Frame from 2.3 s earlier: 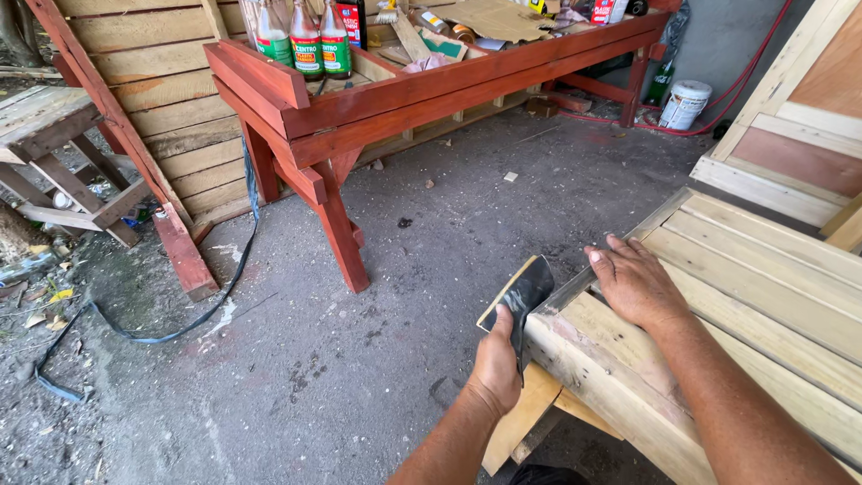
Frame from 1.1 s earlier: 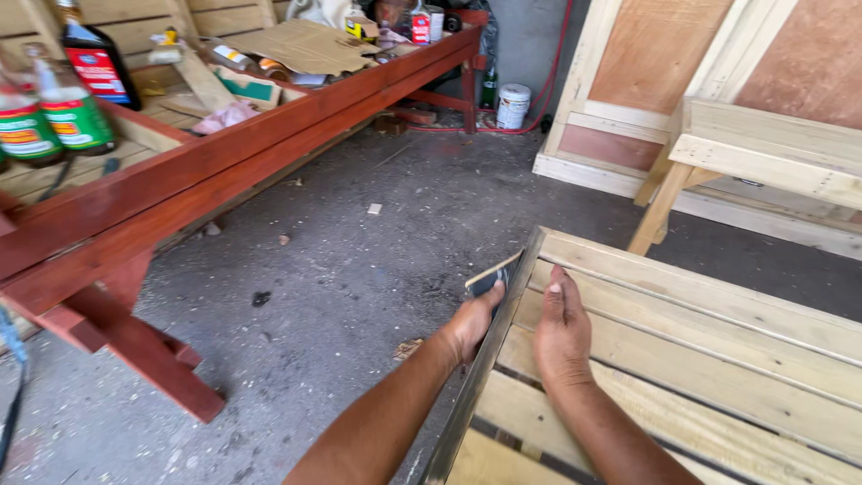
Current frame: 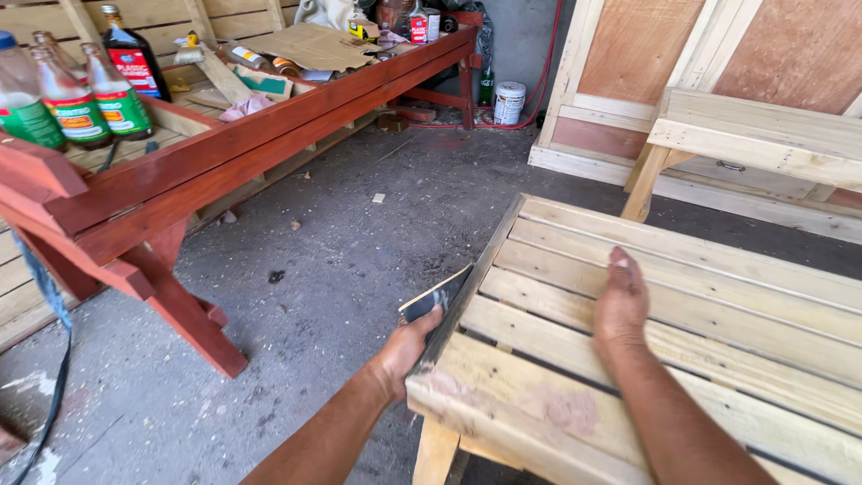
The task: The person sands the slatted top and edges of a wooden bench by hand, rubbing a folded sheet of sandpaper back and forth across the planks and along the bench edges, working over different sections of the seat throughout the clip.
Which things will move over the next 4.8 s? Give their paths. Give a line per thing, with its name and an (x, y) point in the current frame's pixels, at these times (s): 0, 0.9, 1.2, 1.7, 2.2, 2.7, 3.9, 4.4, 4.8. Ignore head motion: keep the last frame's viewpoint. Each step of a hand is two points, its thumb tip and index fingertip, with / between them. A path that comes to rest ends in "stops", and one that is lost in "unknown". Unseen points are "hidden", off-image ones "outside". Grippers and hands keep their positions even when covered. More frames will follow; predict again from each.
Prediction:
dark folded sandpaper sheet: (434, 298) (525, 272) (622, 291) (552, 290) (473, 276) (486, 268) (621, 310) (515, 272) (521, 274)
left hand: (439, 310)/(462, 326) (565, 305)/(566, 276) (660, 343)/(655, 295) (584, 329)/(585, 286) (525, 308)/(519, 272) (542, 302)/(533, 263) (590, 337)/(635, 345) (477, 298)/(504, 306) (487, 296)/(512, 300)
right hand: (618, 259)/(614, 251) (829, 320)/(793, 309) (804, 312)/(769, 306) (796, 309)/(755, 310) (786, 311)/(746, 314) (802, 314)/(748, 315) (777, 322)/(752, 319) (746, 327)/(737, 323) (718, 327)/(703, 321)

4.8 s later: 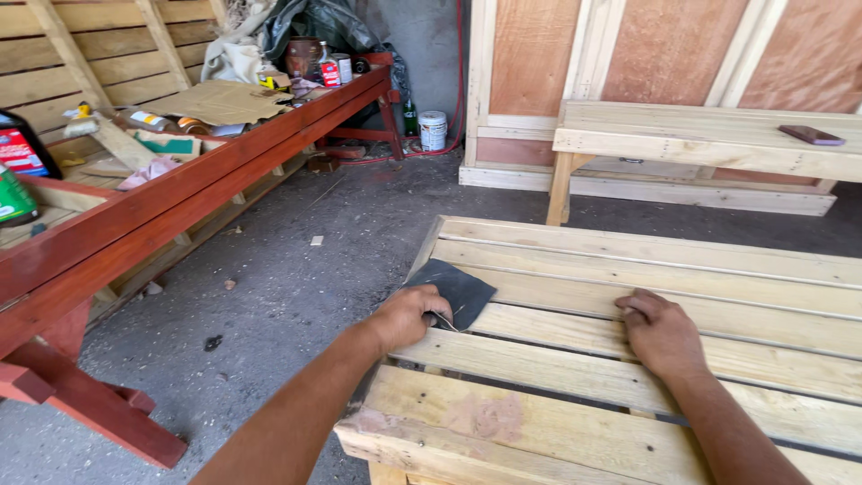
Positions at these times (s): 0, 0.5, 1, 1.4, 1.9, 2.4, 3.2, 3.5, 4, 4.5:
dark folded sandpaper sheet: (450, 292) (551, 311) (592, 318) (508, 305) (542, 310) (713, 339) (617, 318) (684, 327) (652, 298) (501, 275)
left hand: (421, 321)/(445, 320) (527, 344)/(545, 348) (561, 352)/(598, 353) (482, 336)/(509, 339) (526, 343)/(550, 342) (704, 371)/(735, 369) (613, 356)/(633, 353) (656, 359)/(680, 351) (637, 317)/(668, 318) (477, 308)/(506, 302)
right hand: (630, 308)/(619, 305) (643, 307)/(630, 304) (653, 294)/(640, 294) (697, 279)/(659, 278) (851, 306)/(798, 303) outside/(844, 308) outside/(805, 308) (839, 312)/(787, 316) (811, 318)/(776, 323) (793, 319)/(767, 326)

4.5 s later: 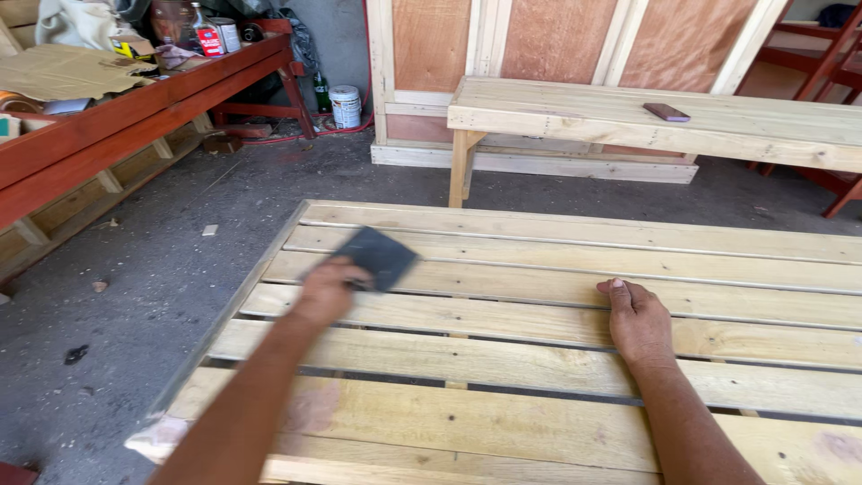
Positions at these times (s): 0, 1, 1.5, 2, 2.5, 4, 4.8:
dark folded sandpaper sheet: (372, 259) (409, 289) (415, 312) (421, 334) (393, 326) (589, 343) (553, 356)
left hand: (349, 293)/(377, 285) (404, 315)/(424, 311) (416, 357)/(435, 342) (385, 373)/(424, 378) (356, 372)/(385, 376) (613, 398)/(612, 359) (565, 413)/(586, 404)
right hand: (617, 281)/(603, 289) (597, 296)/(597, 279) (584, 298)/(587, 280) (587, 302)/(588, 286) (581, 304)/(573, 284) (664, 326)/(654, 308) (734, 318)/(715, 305)

